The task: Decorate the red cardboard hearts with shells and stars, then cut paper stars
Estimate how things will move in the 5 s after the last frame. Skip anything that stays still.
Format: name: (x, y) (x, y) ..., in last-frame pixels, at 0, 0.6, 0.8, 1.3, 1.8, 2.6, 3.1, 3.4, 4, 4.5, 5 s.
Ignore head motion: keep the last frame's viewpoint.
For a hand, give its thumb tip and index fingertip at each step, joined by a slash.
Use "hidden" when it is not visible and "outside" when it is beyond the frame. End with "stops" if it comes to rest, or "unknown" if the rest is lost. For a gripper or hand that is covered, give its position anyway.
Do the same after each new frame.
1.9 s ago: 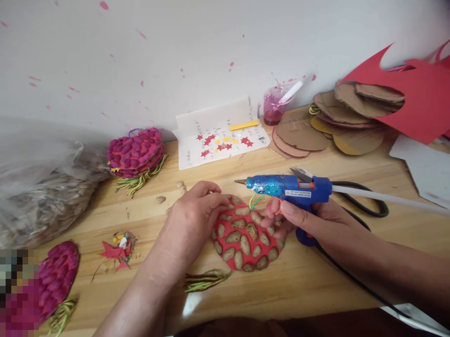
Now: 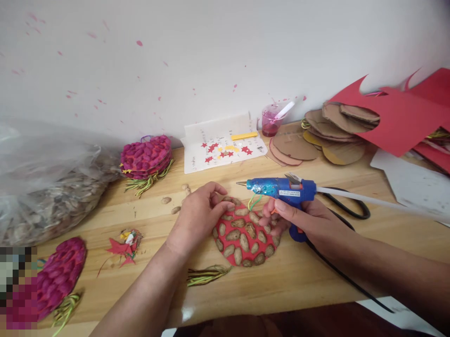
blue hot glue gun: (283, 190) (286, 190) (288, 188) (289, 183) (281, 165) (281, 163) (279, 166) (276, 168) (272, 167) stops
left hand: (228, 203)/(225, 197) (227, 203)/(227, 200) (228, 202)/(225, 200) (227, 204)/(225, 202) (230, 203)/(226, 203) (215, 210)/(236, 199) (219, 226)/(237, 203) (245, 248)/(241, 201) (258, 269)/(247, 199) (259, 266)/(246, 202) (258, 267)/(245, 202)
right hand: (272, 202)/(267, 212) (276, 201)/(268, 213) (278, 200)/(271, 213) (284, 192)/(274, 206) (276, 165)/(268, 182) (275, 163)/(267, 178) (272, 165)/(265, 180) (267, 171)/(261, 183) (265, 172)/(258, 185) stops

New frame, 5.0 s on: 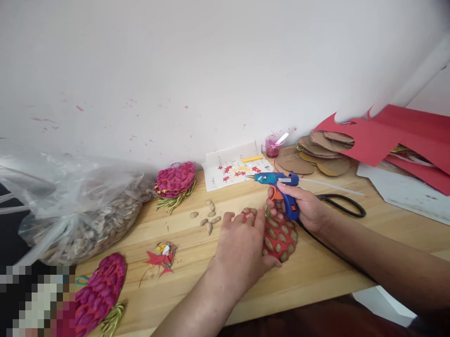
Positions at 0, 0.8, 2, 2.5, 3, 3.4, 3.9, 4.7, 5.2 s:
blue hot glue gun: (280, 180) (280, 181) (280, 181) (280, 181) (278, 181) (278, 181) (299, 175) (433, 211) outside
left hand: (283, 263)/(263, 209) (287, 262)/(260, 209) (279, 265)/(261, 210) (285, 261)/(261, 211) (285, 262)/(262, 211) (285, 264)/(261, 212) (279, 259)/(261, 211) (273, 251)/(258, 210) (269, 235)/(255, 206)
right hand: (275, 185)/(271, 195) (275, 186)/(272, 196) (275, 185)/(271, 196) (274, 187)/(271, 196) (272, 189)/(270, 194) (272, 189)/(271, 195) (296, 177)/(289, 192) (420, 209)/(404, 223) outside

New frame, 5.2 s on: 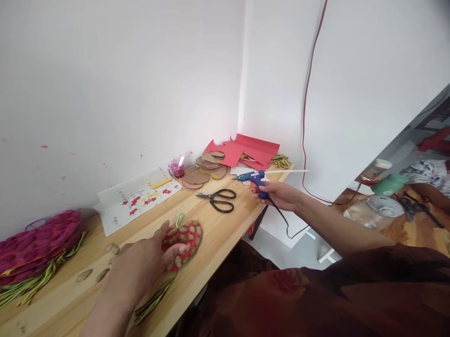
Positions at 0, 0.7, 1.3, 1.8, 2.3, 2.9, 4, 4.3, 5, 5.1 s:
blue hot glue gun: (253, 178) (255, 177) (260, 171) (258, 171) (242, 175) (239, 178) (218, 202) stops
red heart with plain tan shells: (182, 242) (182, 242) (182, 242) (182, 242) (182, 242) (182, 242) (166, 264) outside outside outside
left hand: (179, 239)/(167, 222) (169, 233)/(165, 222) (165, 232)/(166, 221) (155, 224)/(157, 217) (156, 226)/(157, 221) (150, 225)/(152, 221) (139, 277)/(138, 258) unknown
right hand: (260, 189)/(257, 185) (261, 185)/(257, 180) (263, 185)/(259, 177) (262, 180)/(260, 173) (247, 187)/(248, 184) (246, 193)/(246, 190) (220, 219)/(218, 213) stops

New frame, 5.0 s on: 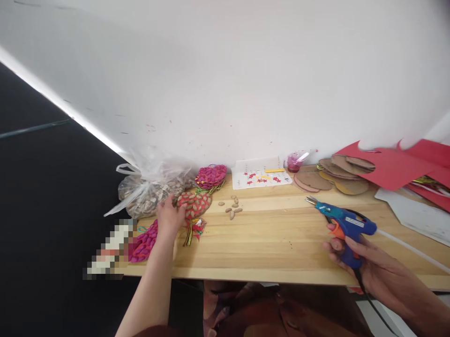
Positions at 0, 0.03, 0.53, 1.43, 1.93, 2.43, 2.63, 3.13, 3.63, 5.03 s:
blue hot glue gun: (347, 220) (348, 220) (347, 219) (349, 208) (328, 176) (303, 180) (308, 178) (308, 175) (306, 177) (300, 181)
red heart with magenta shells: (212, 174) (212, 174) (213, 173) (246, 174) (278, 208) (281, 211) stops
left hand: (185, 203)/(178, 194) (187, 202)/(180, 193) (202, 170)/(198, 168) (236, 168)/(232, 168) (269, 203)/(261, 197) (270, 218)/(269, 199) (256, 195)/(254, 197) (247, 184)/(245, 182) (248, 183)/(245, 183) (297, 199)/(288, 194)
right hand: (342, 240)/(339, 233) (341, 239)/(339, 233) (344, 239)/(339, 232) (345, 218)/(339, 220) (324, 184)/(317, 190) (297, 183)/(294, 190) (301, 182)/(297, 189) (300, 180)/(302, 189) (298, 182)/(300, 190) (292, 195)/(290, 190)

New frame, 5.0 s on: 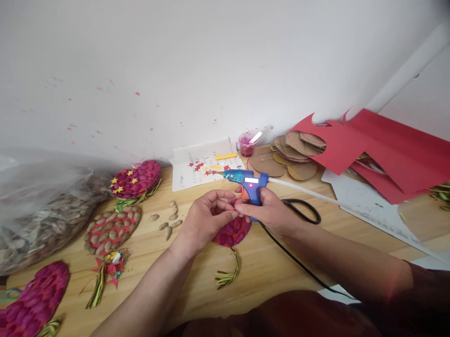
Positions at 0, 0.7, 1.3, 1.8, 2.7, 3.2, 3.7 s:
blue hot glue gun: (248, 180) (248, 180) (245, 183) (244, 182) (242, 193) (246, 196) (244, 206)
left hand: (241, 211)/(235, 199) (235, 209)/(230, 216) (233, 208)/(229, 214) (231, 208)/(227, 214) (208, 237)/(214, 242) (217, 243)/(222, 251) (218, 246)/(222, 252)
right hand: (236, 205)/(237, 192) (234, 205)/(237, 193) (232, 208)/(233, 196) (232, 207)/(233, 195) (236, 209)/(242, 216) (240, 211)/(247, 219) (239, 222)/(228, 211)

